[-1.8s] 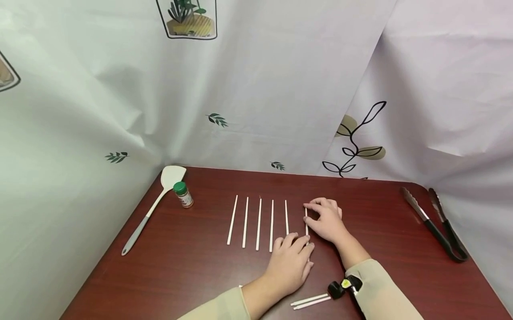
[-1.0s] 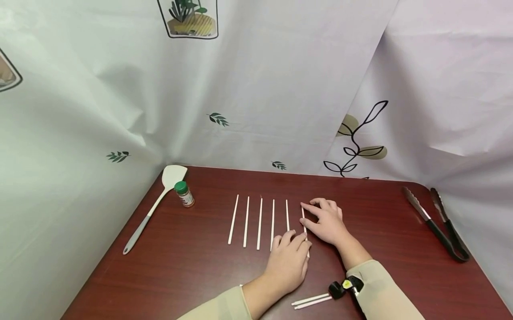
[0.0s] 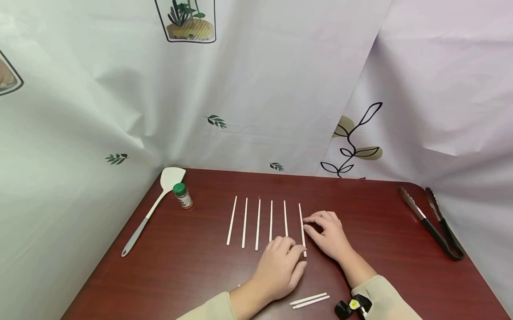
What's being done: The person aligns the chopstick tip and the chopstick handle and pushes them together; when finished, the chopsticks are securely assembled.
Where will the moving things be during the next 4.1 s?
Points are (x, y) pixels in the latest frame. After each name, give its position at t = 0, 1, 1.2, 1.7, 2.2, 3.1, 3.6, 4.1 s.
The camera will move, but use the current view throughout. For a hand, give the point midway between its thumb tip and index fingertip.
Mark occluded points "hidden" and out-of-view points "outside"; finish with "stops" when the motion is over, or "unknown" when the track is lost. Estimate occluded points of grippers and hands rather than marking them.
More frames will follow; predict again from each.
white chopstick handle: hidden (258, 291) (258, 291) (259, 291) (258, 290) (270, 289) stops
white chopstick tip: (309, 299) (309, 299) (309, 299) (307, 300) (309, 301) (304, 288) (303, 291) (303, 292)
left hand: (302, 260) (261, 289) (263, 297) (261, 299) (260, 299) (273, 295) stops
right hand: (302, 227) (304, 285) (300, 297) (298, 310) (301, 310) (293, 293) (291, 298) (290, 300)

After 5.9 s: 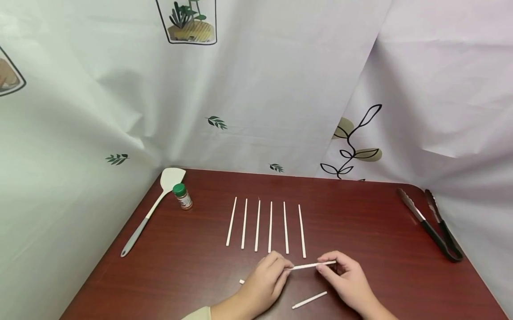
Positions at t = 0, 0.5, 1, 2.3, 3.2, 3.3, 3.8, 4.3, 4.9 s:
white chopstick handle: (284, 269) (314, 265) (321, 254) (322, 242) stops
white chopstick tip: (317, 264) (333, 239) (330, 225) (318, 217) stops
white chopstick handle: (242, 282) (242, 282) (242, 282) (242, 282) (242, 282) (242, 282) (242, 282) (259, 303) (268, 298)
left hand: (290, 272) (312, 281) (320, 273) (325, 255) (299, 268) (293, 271) (274, 296) (264, 298) (270, 293)
right hand: (317, 268) (334, 232) (329, 219) (314, 214) (312, 252) (306, 265) (294, 313) (295, 301) (291, 294)

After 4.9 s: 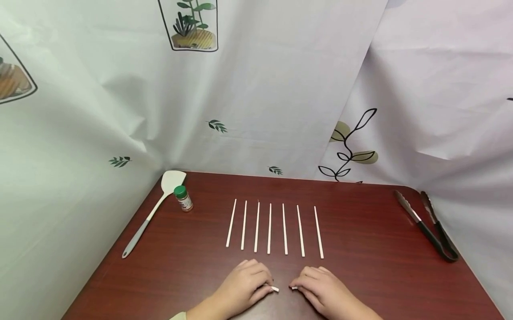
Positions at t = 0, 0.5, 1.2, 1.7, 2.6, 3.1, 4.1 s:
white chopstick handle: (267, 285) (278, 281) (281, 280) (285, 282) (328, 294) (338, 285) (340, 243)
white chopstick tip: (304, 287) (302, 283) (304, 281) (306, 281) (337, 260) (345, 253) (338, 224)
left hand: (270, 292) (283, 287) (285, 285) (290, 286) (327, 316) (340, 302) (342, 258)
right hand: (290, 293) (291, 288) (294, 285) (298, 286) (338, 251) (343, 242) (331, 212)

